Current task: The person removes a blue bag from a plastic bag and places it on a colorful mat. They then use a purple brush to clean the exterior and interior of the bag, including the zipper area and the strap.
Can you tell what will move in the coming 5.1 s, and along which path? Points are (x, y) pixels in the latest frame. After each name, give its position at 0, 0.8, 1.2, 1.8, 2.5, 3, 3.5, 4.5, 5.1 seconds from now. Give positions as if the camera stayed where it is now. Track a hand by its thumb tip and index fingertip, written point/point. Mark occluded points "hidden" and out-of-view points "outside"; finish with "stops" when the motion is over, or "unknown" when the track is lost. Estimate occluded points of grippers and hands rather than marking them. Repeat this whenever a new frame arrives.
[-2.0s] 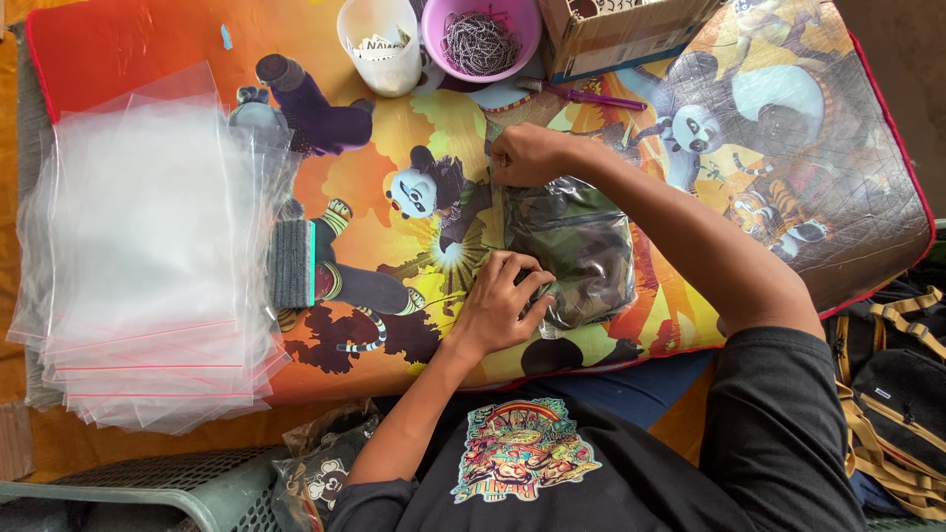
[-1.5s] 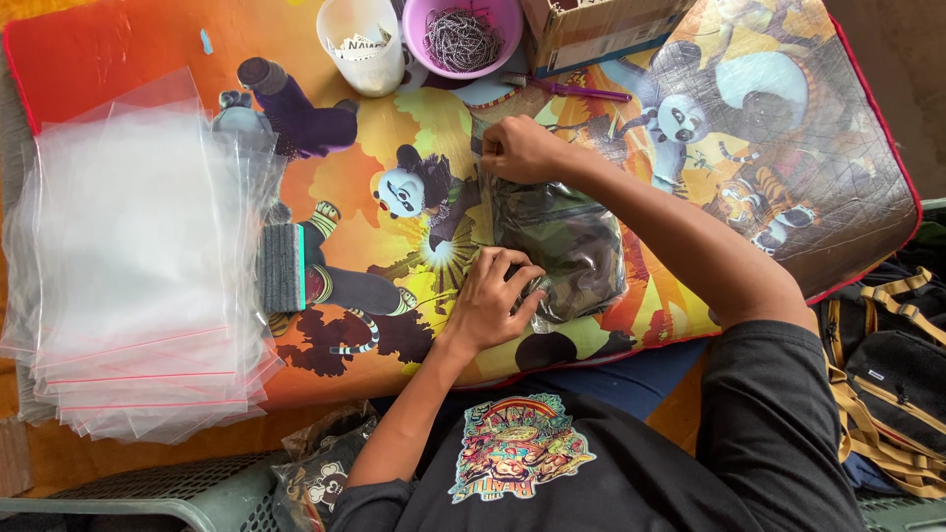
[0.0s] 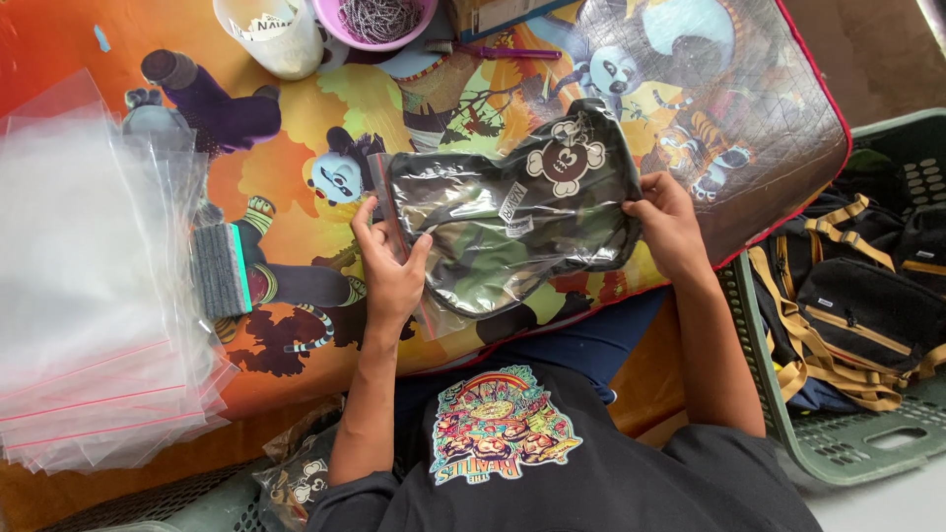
camouflage pouch in clear plastic bag: (510, 219) (498, 216) (499, 209) (501, 221) (503, 218) (502, 218) (503, 217) (564, 242) (237, 446)
left hand: (427, 237)/(371, 199) (526, 298)/(488, 194) (521, 288)/(488, 194) (435, 226)/(371, 196) (491, 259)/(491, 205) (491, 264)/(495, 203) (506, 253)/(505, 198) (469, 243)/(425, 222) (551, 231)/(530, 201)
right hand: (628, 205)/(629, 188) (510, 261)/(558, 160) (521, 279)/(562, 170) (583, 202)/(625, 172) (497, 247)/(495, 197) (499, 237)/(492, 168) (520, 214)/(534, 153) (720, 243)/(739, 236) (821, 361)/(842, 340)

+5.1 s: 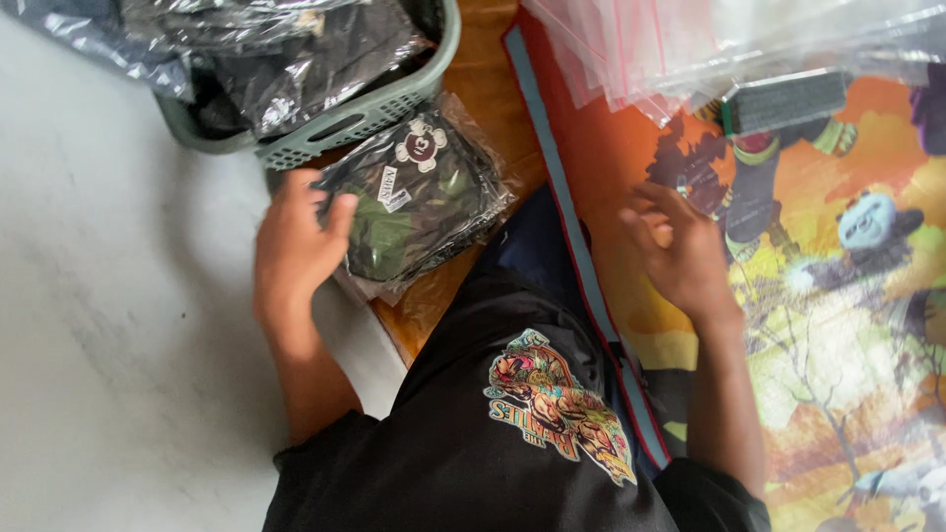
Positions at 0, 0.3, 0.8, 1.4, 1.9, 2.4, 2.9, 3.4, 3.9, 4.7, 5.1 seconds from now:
navy blue waist bag with black strap: hidden hidden hidden (723, 211) (735, 213) (787, 171) (371, 154) (251, 213) (227, 217) (232, 213) (246, 197)
purple toothbrush: (215, 33) (215, 33) (215, 33) (215, 33) (215, 33) (215, 33) (215, 33) (215, 33) (215, 33) (182, 15) outside
left hand: (348, 198)/(317, 178) (506, 245)/(505, 223) (545, 240)/(548, 233) (641, 177)/(647, 163) (641, 183)/(639, 176) (645, 177)/(656, 119) (295, 237)/(282, 207) (244, 321)/(238, 293) (196, 295)/(150, 273) (223, 263)/(181, 231) (253, 246)/(198, 220)
right hand: (623, 215)/(633, 190) (715, 258)/(710, 243) (662, 172)/(662, 166) (720, 220)/(715, 235) (741, 222)/(749, 233) (942, 201)/(928, 199) (449, 103)/(488, 114) (336, 133)/(334, 118) (309, 128)/(298, 93) (219, 30)/outside outside

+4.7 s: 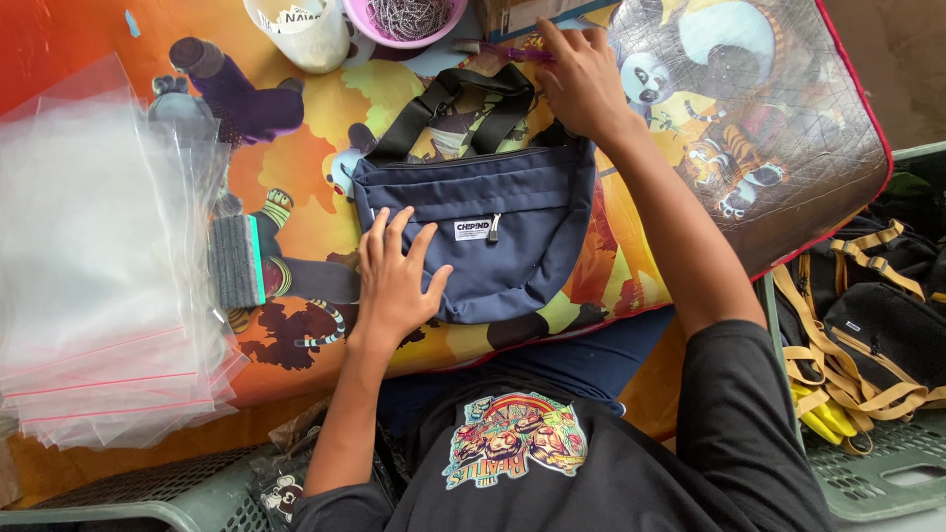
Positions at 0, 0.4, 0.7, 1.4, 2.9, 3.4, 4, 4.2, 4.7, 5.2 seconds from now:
navy blue waist bag with black strap: (476, 231) (490, 220) (519, 203) (523, 206) (526, 210) stops
purple toothbrush: (520, 53) (563, 42) (536, 211) (546, 236) (619, 275) (623, 208) (624, 192) (640, 187) (640, 222) (593, 249)
left hand: (448, 268)/(432, 227) (474, 262)/(444, 221) (484, 236)/(474, 208) (469, 261)/(473, 206) (486, 299)/(479, 206) (526, 271)/(504, 228) (564, 298)/(584, 281) (565, 299)/(580, 283) (555, 299)/(581, 283) (549, 305)/(580, 286)
right hand: (536, 71)/(541, 17) (617, 57)/(605, 48) (555, 223)/(559, 210) (572, 248)/(560, 238) (652, 281)/(638, 274) (627, 234)/(653, 241) (631, 219)/(626, 224) (670, 210)/(673, 196) (679, 242)/(674, 235) (633, 258)/(626, 252)

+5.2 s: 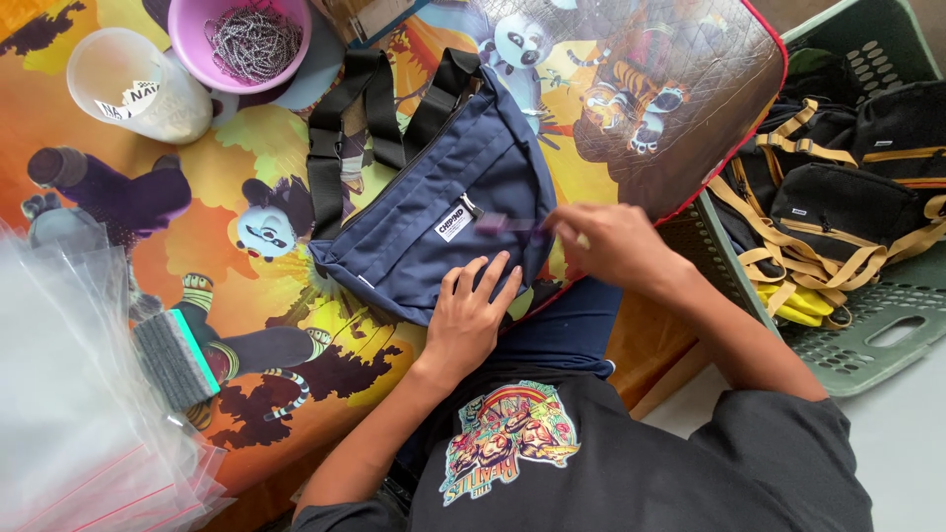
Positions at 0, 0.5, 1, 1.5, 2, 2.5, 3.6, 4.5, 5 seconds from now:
purple toothbrush: (529, 225) (577, 206) (541, 187) (537, 150) (562, 236) (589, 129) (554, 267) (496, 290) (535, 312)
left hand: (497, 299)/(519, 272) (527, 304)/(519, 265) (517, 287)/(507, 278) (479, 287)/(473, 298) (479, 294)/(478, 309) (484, 288)/(495, 282) (500, 277)/(497, 277) (423, 297)/(437, 316) (432, 291)/(449, 287)
right hand: (559, 230)/(551, 225) (612, 216)/(611, 213) (545, 217)/(575, 213) (548, 180)/(552, 174) (602, 255)/(596, 247) (626, 162)/(614, 147) (594, 272)/(592, 266) (534, 308)/(532, 302) (577, 313)/(568, 306)

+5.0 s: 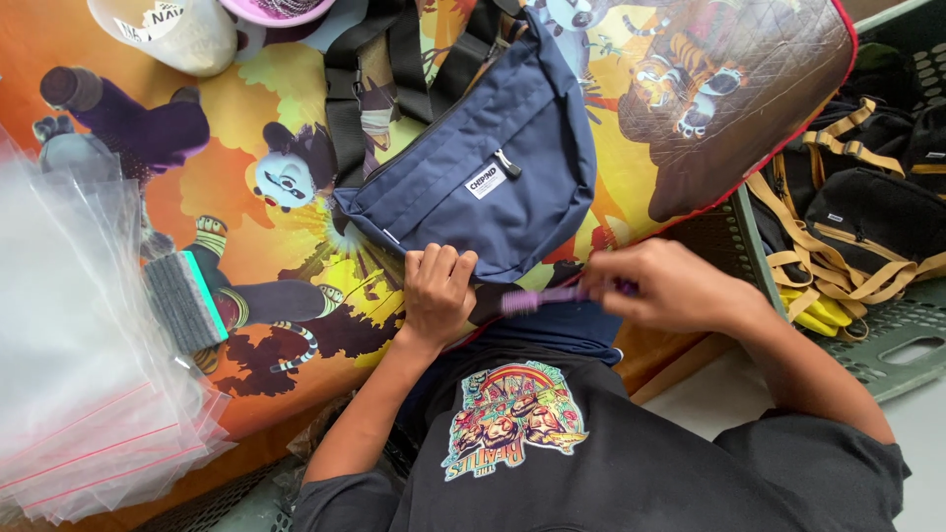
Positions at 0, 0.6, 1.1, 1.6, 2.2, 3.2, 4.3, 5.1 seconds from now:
navy blue waist bag with black strap: (480, 170) (489, 169) (490, 153) (457, 165) (454, 177) (452, 170) (499, 161) (500, 160)
purple toothbrush: (559, 296) (599, 119) (636, 91) (553, 189) (539, 218) (551, 240) (594, 99) (620, 82)
left hand: (454, 262)/(471, 260) (502, 281)/(496, 263) (459, 252)/(471, 261) (422, 271)/(433, 253) (418, 270)/(424, 266) (425, 263)/(443, 268) (527, 270)/(518, 264) (529, 267)/(520, 265)
right hand: (603, 301)/(594, 293) (595, 162)/(628, 163) (609, 127)/(607, 149) (580, 188)/(555, 174) (564, 220)/(566, 213) (576, 188)/(573, 199) (603, 122)/(624, 112) (600, 110)/(604, 112)

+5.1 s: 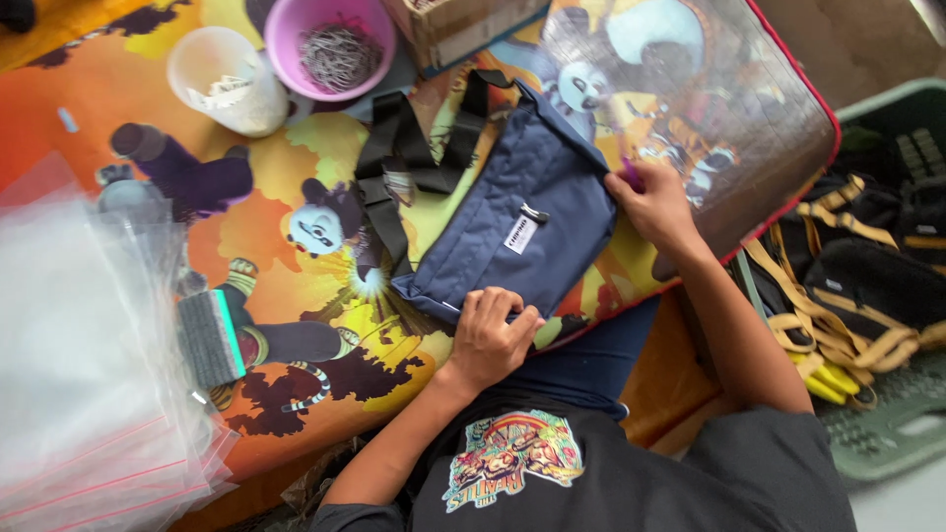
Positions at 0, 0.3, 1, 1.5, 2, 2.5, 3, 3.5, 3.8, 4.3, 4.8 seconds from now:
purple toothbrush: (624, 155) (604, 121) (535, 216) (513, 293) (546, 261) (555, 210) (616, 124) (584, 113) (551, 123) (513, 199) (496, 258)
left hand: (539, 318)/(531, 316) (544, 318)/(539, 311) (487, 292)/(466, 279) (462, 270)/(464, 278) (466, 284)/(461, 280) (464, 282)/(458, 285) (472, 286)/(467, 281) (481, 293)/(473, 283) (479, 292)/(475, 282) (420, 284)/(408, 272) (418, 283)/(409, 289)
right hand: (606, 178)/(610, 180) (600, 164)/(616, 155) (551, 234)/(566, 217) (548, 299)/(553, 299) (582, 274)/(585, 270) (592, 221)/(590, 219) (641, 149)/(649, 142) (609, 138)/(608, 131) (582, 130)/(586, 129) (540, 220)/(536, 212) (531, 280)/(518, 273)

